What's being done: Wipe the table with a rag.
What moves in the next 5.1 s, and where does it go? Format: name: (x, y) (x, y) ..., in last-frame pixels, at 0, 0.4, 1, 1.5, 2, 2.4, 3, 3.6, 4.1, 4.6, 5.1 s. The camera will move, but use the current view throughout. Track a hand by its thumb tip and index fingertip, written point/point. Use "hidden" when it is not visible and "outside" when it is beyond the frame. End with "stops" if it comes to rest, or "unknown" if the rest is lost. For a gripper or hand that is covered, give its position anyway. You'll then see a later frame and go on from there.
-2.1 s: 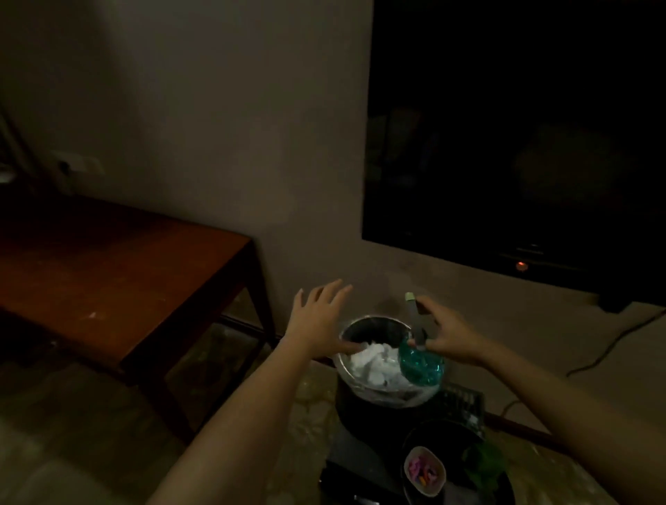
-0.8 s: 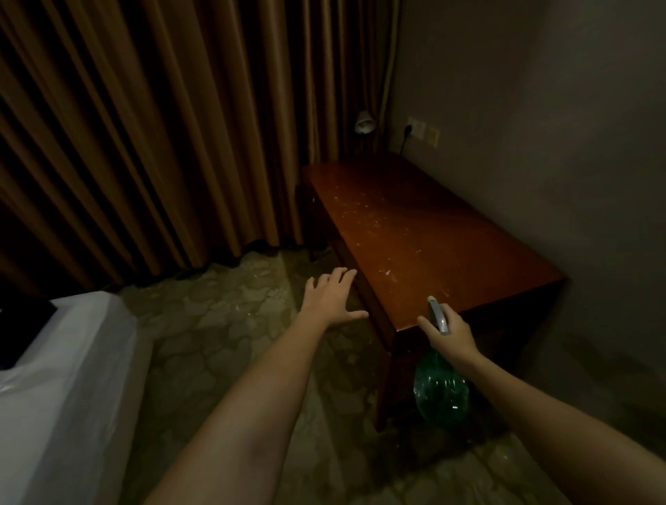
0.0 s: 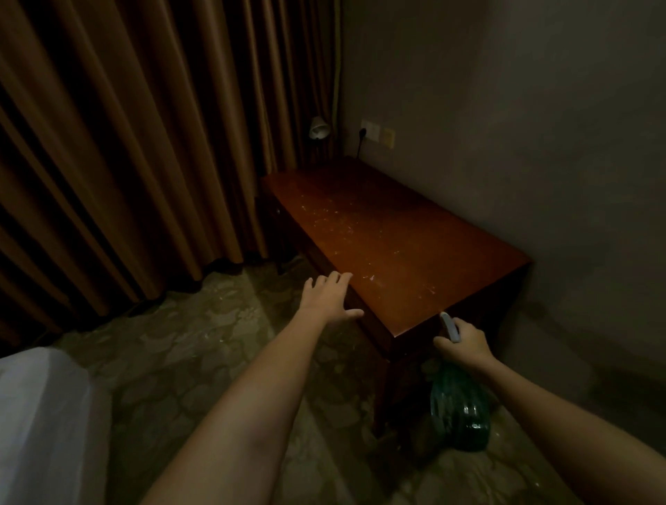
teal spray bottle: (458, 396) (447, 404) (408, 385) (389, 356) (369, 338) (353, 311) (361, 270) (336, 257) (292, 242) (284, 235) (288, 223)
left hand: (363, 309)/(349, 268) (360, 311)/(350, 272) (307, 312)/(296, 268) (290, 299)/(278, 258) (274, 286)/(262, 250) (286, 267)/(275, 236) (299, 240)/(286, 217) (278, 230)/(267, 210) (236, 213)/(232, 196) (234, 208)/(232, 191) (242, 193)/(237, 179)
right hand: (435, 338)/(441, 338) (426, 350)/(433, 344) (381, 332)/(391, 332) (352, 299)/(363, 308) (344, 285)/(349, 292) (335, 270)/(343, 272) (341, 239)/(348, 239) (321, 231)/(328, 228) (283, 216)/(290, 215) (272, 208)/(281, 207) (278, 199)/(286, 200)

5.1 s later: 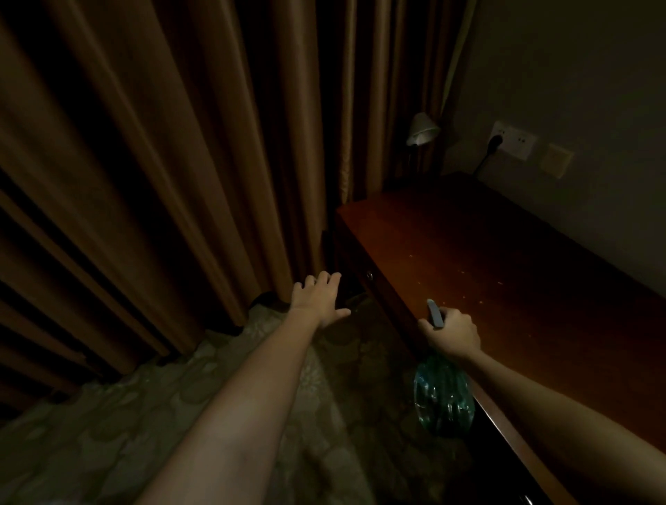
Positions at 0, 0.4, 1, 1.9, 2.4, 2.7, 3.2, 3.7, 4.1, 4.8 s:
teal spray bottle: (443, 382) (481, 374) (518, 410) outside outside outside hidden hidden hidden hidden
left hand: (350, 307)/(337, 269) (383, 287)/(373, 252) (425, 286)/(424, 249) (430, 339)/(447, 295) (456, 406)/(485, 357) (498, 461)/(533, 405) outside unknown
right hand: (418, 321)/(428, 316) (464, 312)/(474, 309) (505, 340)/(516, 348) (525, 471)/(543, 490) outside outside unknown

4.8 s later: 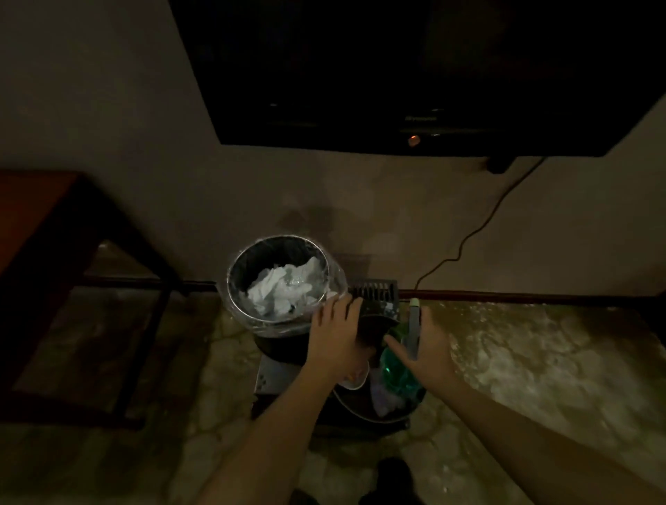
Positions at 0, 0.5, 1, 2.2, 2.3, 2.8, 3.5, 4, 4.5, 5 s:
teal spray bottle: (403, 359) (387, 335) (367, 324) (367, 324) (367, 324) (367, 324) hidden hidden hidden hidden
green rag: (401, 341) (401, 341) (401, 341) (396, 350) (397, 349) (393, 350) outside outside outside outside
left hand: (373, 340)/(356, 291) (358, 383)/(336, 354) (345, 358)/(321, 341) (358, 359)/(336, 344) (357, 358)/(335, 342) (354, 375)/(327, 342) outside outside outside outside
right hand: (385, 333)/(405, 313) (374, 318)/(389, 300) (353, 314)/(367, 291) (397, 354)/(394, 341) (401, 356)/(396, 343) (402, 358)/(398, 347) outside outside outside outside

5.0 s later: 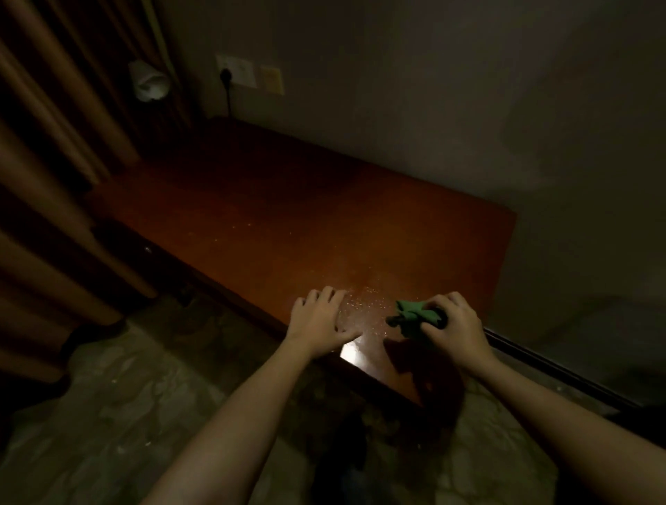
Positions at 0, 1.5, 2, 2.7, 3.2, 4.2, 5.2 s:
green rag: (416, 318) (447, 315) (460, 293) (434, 272) (449, 302) (438, 343) (351, 296)
left hand: (365, 327)/(347, 286) (406, 281)/(415, 262) (408, 266)/(414, 250) (409, 259)/(412, 244) (399, 267)/(402, 254) (371, 297)/(378, 281) (339, 267)/(344, 252)
right hand: (423, 323)/(423, 309) (444, 314)/(469, 312) (456, 289)/(484, 293) (423, 276)/(442, 266) (438, 303)/(459, 294) (430, 334)/(461, 335) (338, 299)/(360, 287)

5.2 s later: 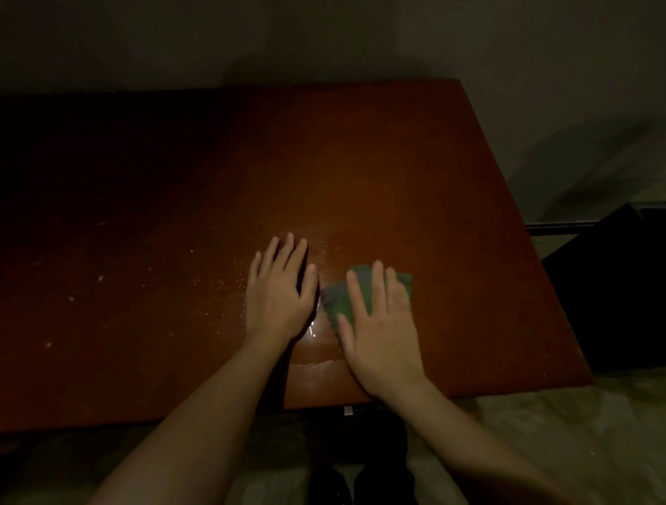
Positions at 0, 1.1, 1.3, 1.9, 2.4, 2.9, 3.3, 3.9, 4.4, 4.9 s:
green rag: (366, 299) (390, 212) (382, 244) (384, 154) (356, 153) (345, 248) (309, 270) (379, 289) (302, 283) (308, 256)
left hand: (312, 262)/(300, 234) (311, 222)/(299, 202) (310, 212)/(299, 191) (306, 178)/(296, 165) (305, 176)/(293, 164) (289, 215)/(283, 199) (259, 254)/(262, 230) (227, 274)/(231, 248) (225, 274)/(232, 246) (231, 238)/(225, 206)
right hand: (341, 311)/(357, 272) (366, 211)/(387, 188) (369, 253)/(375, 225) (363, 152)/(381, 134) (336, 157)/(350, 136) (330, 264)/(338, 237) (286, 287)/(301, 254) (349, 286)/(384, 263) (273, 289)/(303, 260) (288, 265)/(304, 234)

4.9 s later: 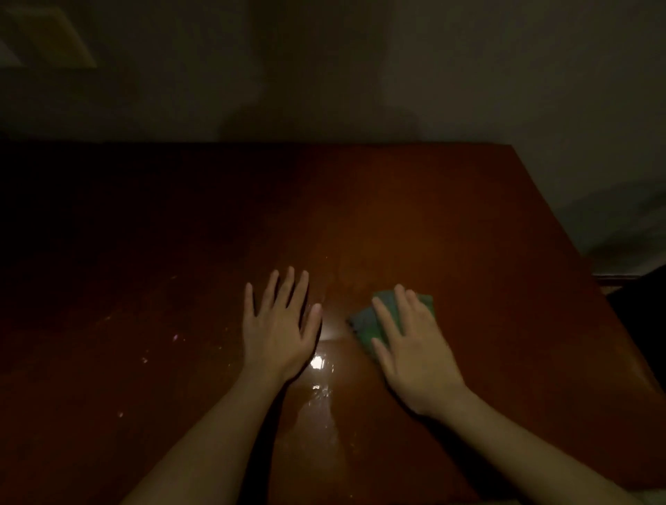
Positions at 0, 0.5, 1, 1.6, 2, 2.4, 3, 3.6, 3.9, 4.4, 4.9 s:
green rag: (390, 322) (411, 232) (383, 201) (324, 275) (290, 289) (288, 294) (373, 329) (278, 386) (335, 357) (276, 366) (288, 379)
left hand: (318, 302)/(302, 265) (329, 242)/(314, 219) (323, 229)/(309, 213) (251, 265)/(244, 250) (238, 277)/(236, 262) (235, 278)/(238, 259) (239, 304)/(244, 285) (225, 347)/(227, 316) (207, 364)/(210, 330) (168, 387)/(166, 344) (110, 380)/(96, 329)
right hand: (373, 332)/(381, 296) (393, 231)/(407, 217) (364, 201)/(380, 183) (307, 288)/(317, 262) (269, 301)/(286, 275) (265, 304)/(284, 276) (349, 327)/(384, 307) (246, 398)/(279, 356) (305, 358)/(343, 331) (242, 373)/(275, 327) (252, 390)/(288, 349)

